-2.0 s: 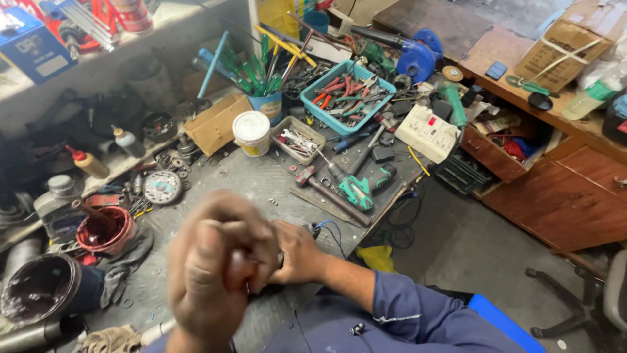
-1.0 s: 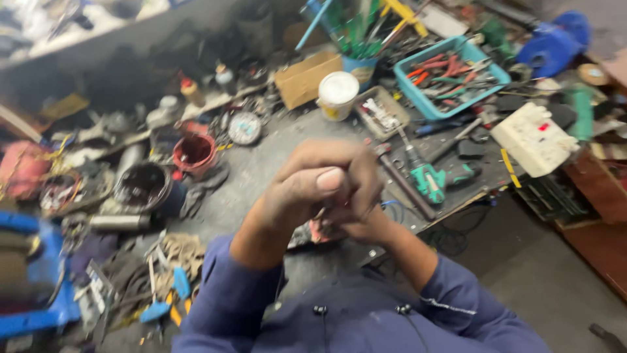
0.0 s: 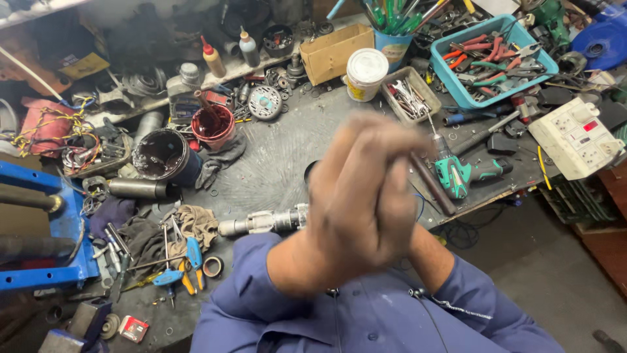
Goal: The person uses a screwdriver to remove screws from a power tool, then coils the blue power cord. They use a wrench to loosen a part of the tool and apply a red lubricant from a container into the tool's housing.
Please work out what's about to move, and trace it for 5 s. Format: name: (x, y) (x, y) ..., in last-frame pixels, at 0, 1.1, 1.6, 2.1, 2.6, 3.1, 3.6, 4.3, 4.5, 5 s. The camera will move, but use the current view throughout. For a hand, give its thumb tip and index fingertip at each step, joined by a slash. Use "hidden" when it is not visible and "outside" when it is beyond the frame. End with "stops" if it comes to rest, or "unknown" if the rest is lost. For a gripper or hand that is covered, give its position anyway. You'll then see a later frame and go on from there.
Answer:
orange-handled screwdriver: hidden hidden hidden hidden hidden hidden (326, 141) (340, 114) (340, 110) (366, 90)
red and grey demolition hammer: (294, 218) (285, 199) (285, 184) (286, 171) (326, 197) (255, 189) (347, 194) (353, 183) stops
left hand: (388, 169)/(396, 181) (345, 127)/(363, 134) (326, 122)/(327, 152) (361, 61)/(370, 91) (358, 100)/(363, 133) (365, 136)/(363, 140) (361, 164)/(312, 95) (368, 137)/(332, 83) (370, 132)/(337, 73) (407, 94)/(393, 56)
right hand: (339, 199)/(337, 189) (328, 186)/(327, 174) (325, 169)/(322, 157) (325, 164)/(323, 153) (332, 176)/(329, 164) (334, 178)/(329, 150) (356, 207)/(364, 168) (359, 199)/(364, 161) stops

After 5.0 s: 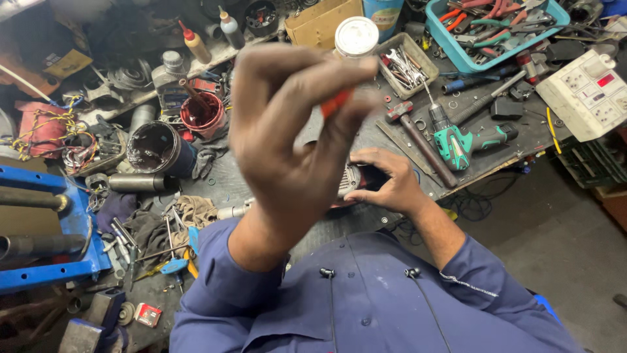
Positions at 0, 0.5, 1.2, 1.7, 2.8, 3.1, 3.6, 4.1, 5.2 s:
orange-handled screwdriver: (335, 103) (390, 85) (387, 83) (385, 70) hidden hidden (375, 108) hidden (361, 108)
red and grey demolition hammer: (348, 184) (341, 199) (299, 166) (285, 181) (347, 157) (261, 168) (264, 170) hidden (297, 162)
left hand: (383, 104)/(363, 62) (429, 48)/(410, 38) outside/(413, 4) (405, 32)/(422, 44) outside/(403, 39) (423, 13)/(423, 47) outside/(490, 22) (439, 31)/(416, 68) (416, 3)/(409, 38)
right hand: (349, 197)/(355, 160) (346, 192)/(353, 161) (351, 158)/(353, 131) (360, 176)/(366, 144) (357, 165)/(363, 129) (362, 162)/(363, 137) (364, 168)/(366, 139) (362, 174)/(364, 131) (352, 170)/(370, 122)

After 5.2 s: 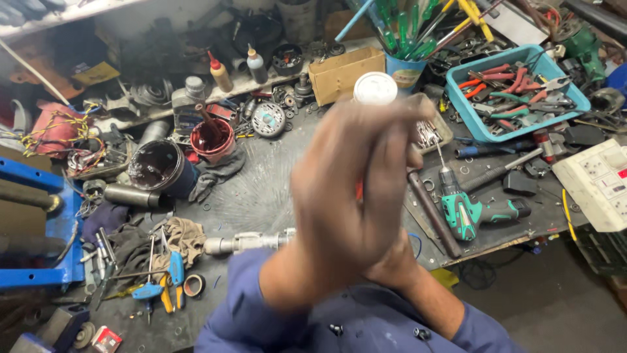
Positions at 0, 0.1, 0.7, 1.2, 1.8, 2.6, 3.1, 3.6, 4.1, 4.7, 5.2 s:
orange-handled screwdriver: (360, 189) hidden hidden hidden (382, 158) (262, 201) (225, 193) stops
red and grey demolition hammer: (277, 239) (280, 239) (336, 239) (281, 236) (334, 246) (301, 301) (292, 315) (291, 337) (293, 321) (317, 287) (329, 285)
blue power cord: (415, 244) (415, 244) (415, 244) (415, 244) (415, 244) (415, 244) (415, 244) (415, 244) (415, 244) (415, 244) (455, 334)
left hand: (423, 153)/(412, 174) (408, 189)/(397, 201) (411, 178)/(395, 207) (404, 173)/(402, 171) (412, 237)/(413, 213) (245, 245)/(242, 226) (227, 341)/(219, 305) outside/(207, 351) outside/(219, 337) (300, 307)/(292, 288) outside
right hand: (339, 259)/(367, 208) (340, 252)/(366, 204) (338, 255)/(359, 211) (335, 257)/(352, 219) (334, 271)/(354, 226) outside outside outside/(336, 336) outside/(335, 333) outside outside

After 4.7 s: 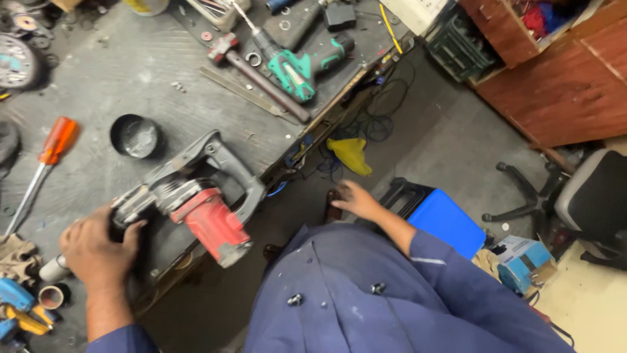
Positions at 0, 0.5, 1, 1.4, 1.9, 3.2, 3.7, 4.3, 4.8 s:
blue power cord: (278, 188) (293, 183) (332, 136) (351, 131) (367, 180) (240, 154) (361, 171) (364, 146) (349, 175)
left hand: (141, 223)/(112, 210) (346, 172)/(340, 155) (318, 120)/(327, 120) (411, 117)/(406, 112) (384, 164)/(399, 181) (229, 191)/(256, 173) (384, 162)/(388, 164) (436, 152)/(425, 151) (382, 168)/(385, 179)
right hand: (325, 203)/(330, 177) (335, 198)/(328, 187) (399, 142)/(399, 140) (416, 145)/(416, 150) (396, 179)/(394, 174) (420, 146)/(414, 145) (457, 122)/(457, 133) (446, 161)/(439, 154) (412, 163)/(410, 154)

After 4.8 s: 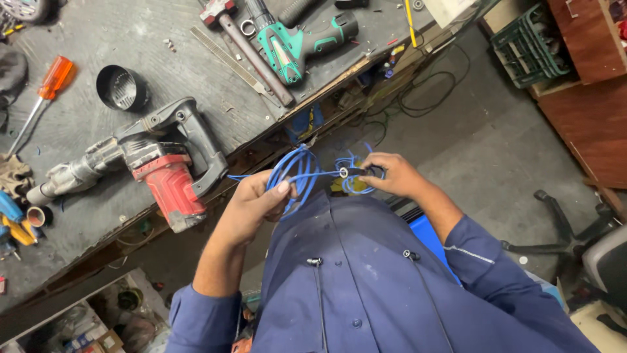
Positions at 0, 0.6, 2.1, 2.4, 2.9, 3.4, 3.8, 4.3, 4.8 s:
blue power cord: (299, 175) (212, 174) (223, 282) (218, 287) (199, 295) (206, 282) (202, 262) (200, 281) (186, 292)
left hand: (286, 186)/(292, 196) (168, 227)/(185, 221) (220, 323)/(231, 311) (211, 322)/(205, 309) (202, 336)/(217, 321) (218, 314)/(229, 297) (186, 286)/(194, 279) (171, 336)/(200, 297) (207, 318)/(216, 293)
right hand: (364, 179)/(364, 169) (382, 164)/(375, 165) (270, 292)/(276, 270) (299, 295)/(294, 285) (222, 350)/(238, 323) (237, 319)/(244, 310) (425, 319)/(433, 320) (422, 301)/(447, 310) (222, 332)/(200, 322)

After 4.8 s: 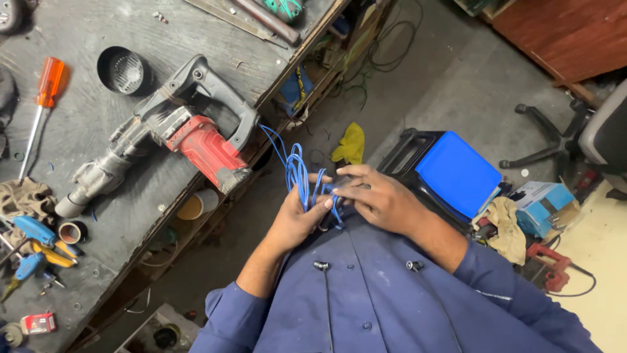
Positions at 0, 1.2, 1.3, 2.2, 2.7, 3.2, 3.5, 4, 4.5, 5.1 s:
blue power cord: (306, 181) (289, 185) (292, 182) (365, 62) (406, 47) (253, 132) (322, 103) (301, 143) (256, 115) (338, 109)
left hand: (332, 202)/(328, 183) (289, 200)/(278, 200) (292, 198)/(284, 201) (412, 38)/(409, 62) (493, 8)/outside (323, 14)/(305, 1) (372, 96)/(365, 93) (260, 136)/(267, 138) (320, 90)/(317, 54) (396, 120)/(382, 124)
right hand: (355, 202)/(337, 192) (441, 164)/(435, 164) (438, 174)/(432, 168) (438, 98)/(439, 86) (411, 72)/(396, 40) (391, 96)/(384, 94) (386, 88)/(378, 87) (401, 118)/(405, 116) (416, 145)/(401, 143) (395, 141)/(395, 124)

